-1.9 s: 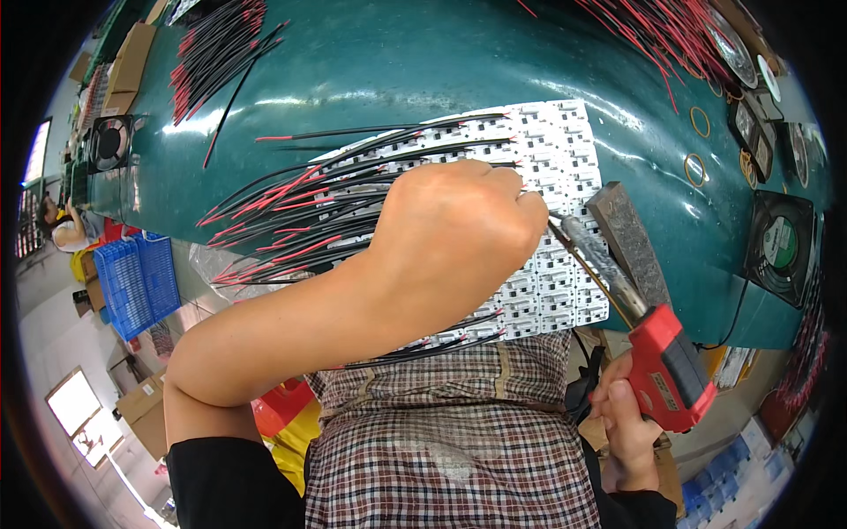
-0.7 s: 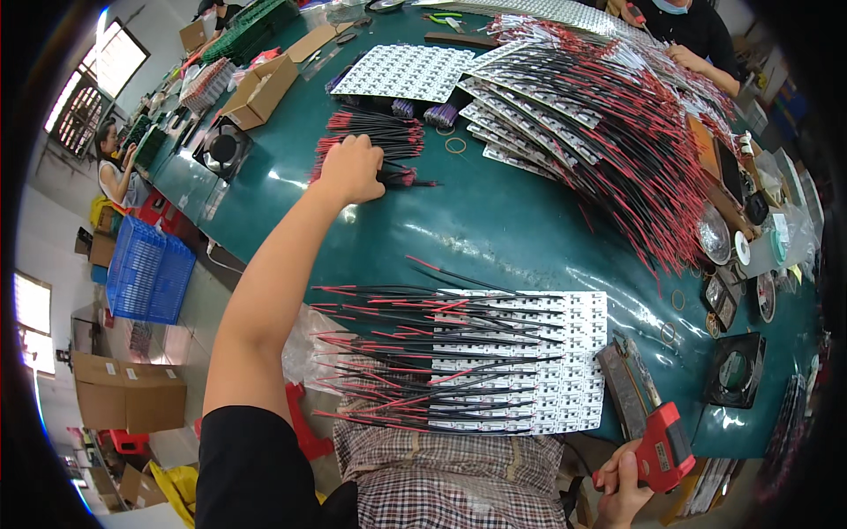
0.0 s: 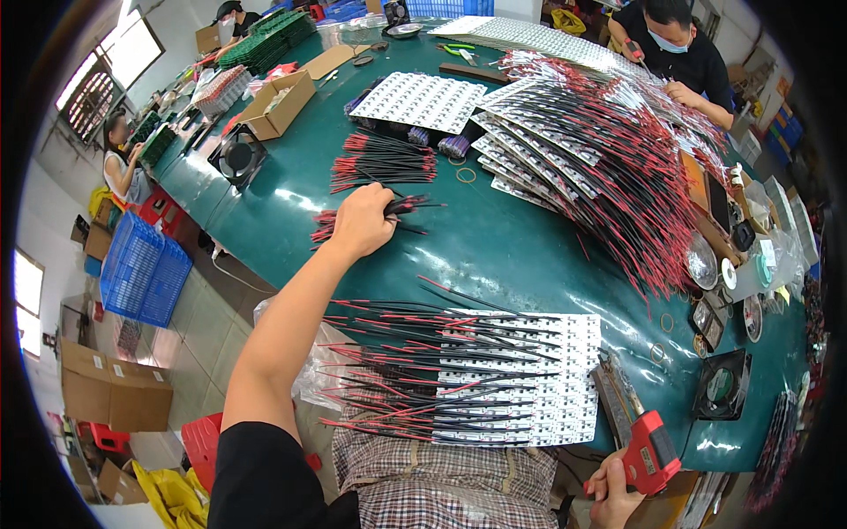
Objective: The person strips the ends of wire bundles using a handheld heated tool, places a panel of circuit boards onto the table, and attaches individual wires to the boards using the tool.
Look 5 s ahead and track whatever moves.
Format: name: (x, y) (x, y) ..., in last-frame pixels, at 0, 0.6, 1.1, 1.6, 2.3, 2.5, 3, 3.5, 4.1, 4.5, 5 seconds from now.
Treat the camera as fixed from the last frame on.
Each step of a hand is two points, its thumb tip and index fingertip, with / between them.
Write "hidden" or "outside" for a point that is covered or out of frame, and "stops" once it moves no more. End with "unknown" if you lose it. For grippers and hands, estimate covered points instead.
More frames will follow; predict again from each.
red soldering gun: (644, 440) (644, 440) (649, 443) (659, 442) (624, 422) (619, 424) (656, 464) (617, 469) (602, 461) stops
bundle of black and red wires: (368, 216) (327, 202) (301, 174) (482, 422) (470, 400) (455, 394) (481, 387) (489, 379) (499, 369) stops
white circuit board panel with wires: (519, 378) (519, 378) (519, 378) (518, 371) (508, 366) (493, 360) stops
left hand: (389, 214)/(386, 203) (325, 156)/(330, 160) (285, 133)/(304, 131) (510, 438)/(514, 430) (487, 405)/(485, 406) (469, 398)/(468, 399) (470, 396)/(489, 377) (512, 382)/(501, 374) (510, 378)/(509, 361) (514, 374)/(514, 355) (515, 371)/(514, 356)
right hand: (612, 458)/(614, 460) (611, 458)/(613, 458) (619, 459)/(614, 467) (623, 454)/(627, 448) (610, 429)/(637, 416) (604, 428)/(632, 415) (608, 471)/(634, 455) (571, 500)/(583, 469) (560, 480)/(565, 469) (560, 471)/(564, 467) (563, 472)/(566, 466)

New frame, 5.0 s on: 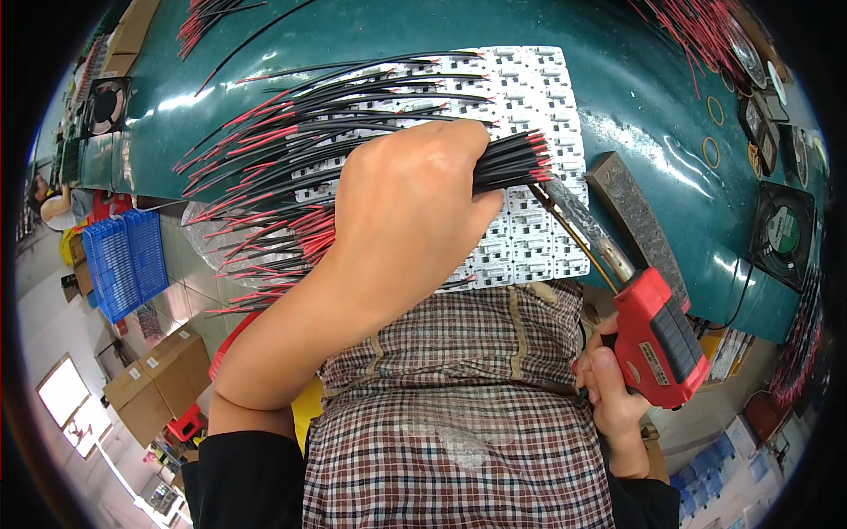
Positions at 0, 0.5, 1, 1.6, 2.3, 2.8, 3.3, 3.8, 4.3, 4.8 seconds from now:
red soldering gun: (648, 323) (642, 323) (656, 330) (667, 347) (651, 350) (640, 339) (643, 344) (641, 344) (661, 352) (664, 366)
bundle of black and red wires: (430, 183) (425, 160) (423, 159) (403, 148) (418, 217) (422, 212) (427, 203) (427, 199) (422, 190) (408, 199)
left hand: (480, 183)/(470, 155) (487, 167)/(465, 150) (486, 170)/(461, 148) (478, 134)/(460, 100) (475, 211)/(476, 184) (486, 203)/(476, 181) (493, 199)/(470, 182) (503, 201)/(475, 182) (501, 188)/(482, 167) (472, 179)/(462, 162)
right hand: (589, 349)/(593, 335) (586, 348)/(590, 344) (598, 353)/(605, 326) (607, 375)/(618, 342) (588, 380)/(601, 348) (583, 368)/(591, 359) (589, 369)/(596, 361) (587, 372)/(595, 365) (601, 376)/(608, 359) (604, 392)/(614, 369)

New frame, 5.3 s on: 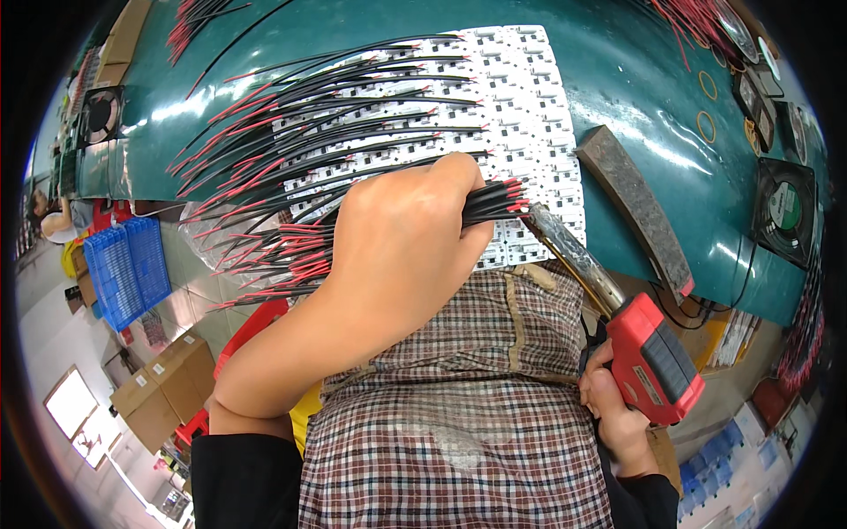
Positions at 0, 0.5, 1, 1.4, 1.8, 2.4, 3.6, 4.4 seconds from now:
red soldering gun: (646, 344) (648, 344) (641, 343) (656, 349) (667, 354) (647, 357) (652, 361) (667, 368)
bundle of black and red wires: (413, 222) (415, 219) (420, 208) (420, 209) (409, 200) (419, 248) (425, 233) (404, 237)
left hand: (482, 210)/(465, 200) (481, 212)/(471, 196) (492, 207)/(462, 194) (482, 210)/(461, 194) (472, 190)/(453, 178) (475, 240)/(472, 226) (491, 227)/(469, 220) (481, 216)/(468, 196)
right hand: (586, 374)/(594, 352) (589, 371)/(599, 368) (584, 373)/(596, 365) (595, 378)/(606, 362) (605, 382)/(617, 359) (587, 391)/(592, 369) (592, 389)/(601, 380) (613, 397)/(618, 378)

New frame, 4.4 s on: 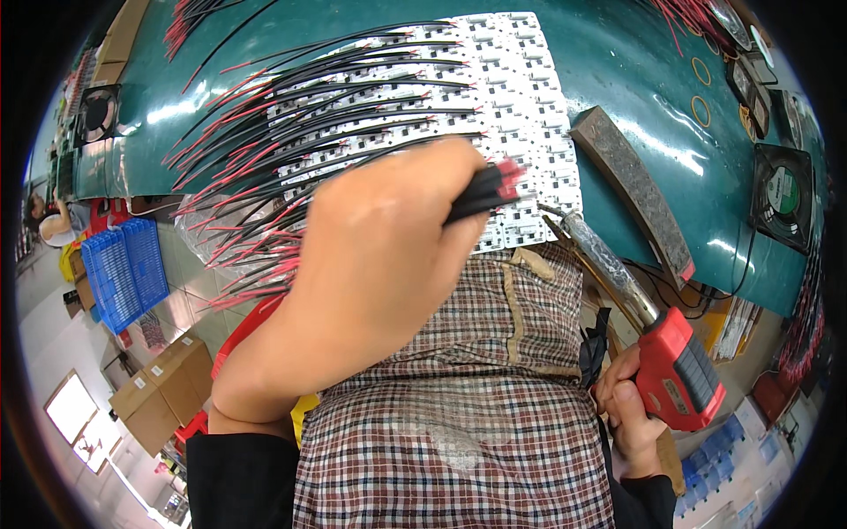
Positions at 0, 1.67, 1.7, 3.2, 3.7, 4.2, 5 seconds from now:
red soldering gun: (671, 354) (651, 355) (651, 355) (730, 241) (691, 181) (688, 183) (695, 184)
bundle of black and red wires: (397, 218) (417, 239) (417, 238) (337, 56) (398, 58) (409, 63) (419, 55)
left hand: (475, 196)/(462, 176) (479, 238)/(475, 216) (480, 236)/(475, 215) (433, 24)/(411, 32) (481, 43)/(449, 34) stops
right hand: (616, 385)/(621, 367) (599, 385)/(608, 375) (598, 386)/(608, 375) (675, 271)/(669, 261) (641, 214)/(639, 198) (637, 218)/(635, 206) (649, 216)/(641, 210)

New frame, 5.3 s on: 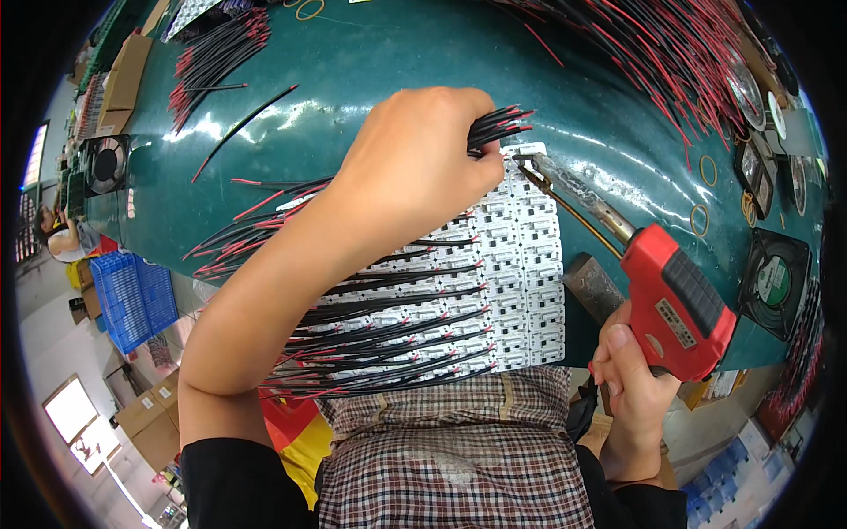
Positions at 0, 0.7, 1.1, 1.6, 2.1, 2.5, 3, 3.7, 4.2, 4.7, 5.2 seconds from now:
red soldering gun: (667, 287) (678, 294) (691, 306) (672, 322) (655, 310) (664, 313) (659, 315) (686, 324) (682, 340) stops
bundle of black and red wires: (423, 156) (428, 154) (404, 132) (425, 191) (429, 192) (432, 189) (431, 179) (409, 172) (420, 215) (420, 208) (419, 204)
left hand: (489, 152)/(469, 140) (492, 147)/(472, 133) (488, 105)/(465, 104) (494, 179)/(467, 170) (497, 178)/(471, 169) (495, 178)/(467, 167) (493, 171)/(463, 167) (481, 154)/(472, 136) (494, 207)/(481, 187) (499, 194)/(478, 179) (500, 189)/(485, 169)
right hand: (616, 322)/(615, 318) (626, 326)/(623, 325) (637, 331)/(631, 329) (615, 350)/(617, 333) (600, 342)/(603, 331) (611, 343)/(611, 331) (606, 348)/(608, 335) (629, 349)/(630, 330) (621, 370)/(625, 346) stops

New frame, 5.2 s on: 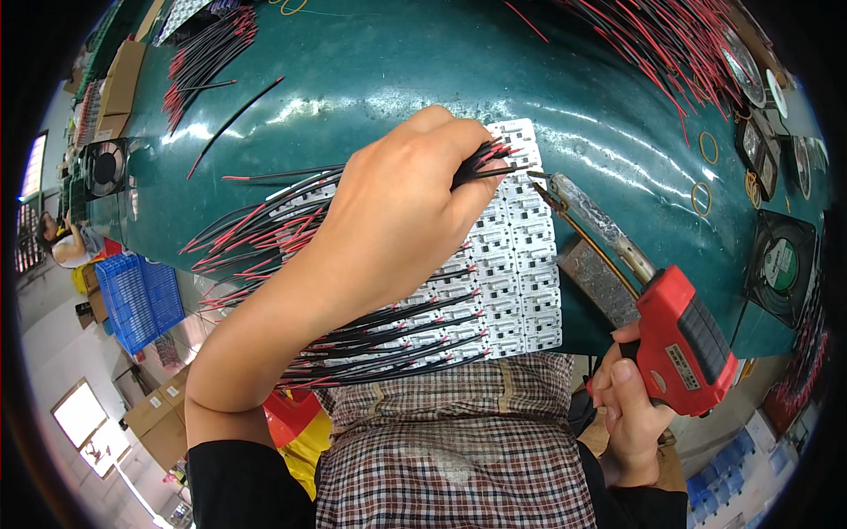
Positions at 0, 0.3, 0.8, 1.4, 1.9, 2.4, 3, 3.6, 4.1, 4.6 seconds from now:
red soldering gun: (679, 325) (679, 326) (669, 325) (658, 322) (665, 326) (666, 332) (681, 332) (679, 345) (655, 342) (656, 345)
bundle of black and red wires: (408, 188) (404, 186) (408, 202) (411, 204) (413, 204) (417, 198) (384, 186) (415, 229) (416, 227) (420, 215)
left hand: (489, 169)/(474, 151) (485, 165)/(467, 156) (476, 186)/(468, 170) (480, 188)/(470, 174) (481, 191)/(472, 169) (491, 190)/(474, 167) (443, 169)/(452, 142) (484, 209)/(475, 191) (485, 216)/(472, 198) (490, 206)/(470, 192)
right hand: (617, 357)/(621, 328) (618, 356)/(623, 329) (609, 356)/(612, 329) (599, 353)/(602, 352) (606, 355)/(607, 348) (604, 366)/(607, 359) (618, 361)/(620, 342) (617, 375)/(621, 351) (598, 371)/(602, 372) (600, 375)/(601, 375)

